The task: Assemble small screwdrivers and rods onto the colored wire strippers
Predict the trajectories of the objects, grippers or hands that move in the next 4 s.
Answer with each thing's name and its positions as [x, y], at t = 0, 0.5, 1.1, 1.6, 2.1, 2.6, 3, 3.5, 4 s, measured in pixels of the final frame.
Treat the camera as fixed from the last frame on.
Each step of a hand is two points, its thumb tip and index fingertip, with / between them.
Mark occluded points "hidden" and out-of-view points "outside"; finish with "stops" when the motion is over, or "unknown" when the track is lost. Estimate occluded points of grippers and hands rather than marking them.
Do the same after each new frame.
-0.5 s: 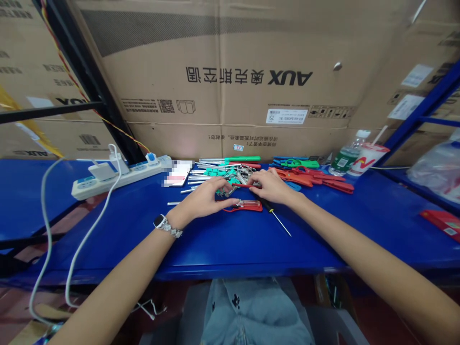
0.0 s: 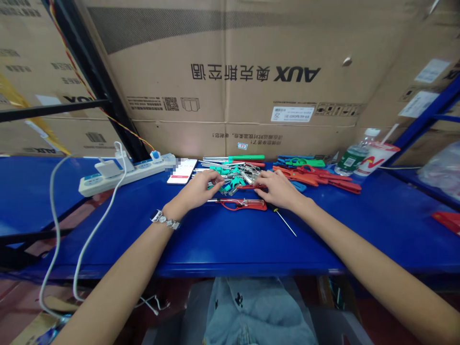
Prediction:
small teal plastic part: hidden [237, 177] [238, 178] [239, 184] [237, 190] [229, 197] [232, 203] stops
left hand: [224, 183]/[223, 186] [234, 181]/[232, 182] [244, 185]/[250, 169] [242, 177]/[243, 181] [234, 188]/[235, 187] [227, 197]/[229, 197] [230, 201]/[232, 201] stops
right hand: [256, 189]/[255, 191] [242, 181]/[244, 181] [244, 178]/[245, 179] [242, 178]/[246, 185] [239, 195]/[236, 194] [245, 203]/[237, 200] [247, 211]/[239, 206] [248, 212]/[239, 206] [248, 211]/[241, 198]

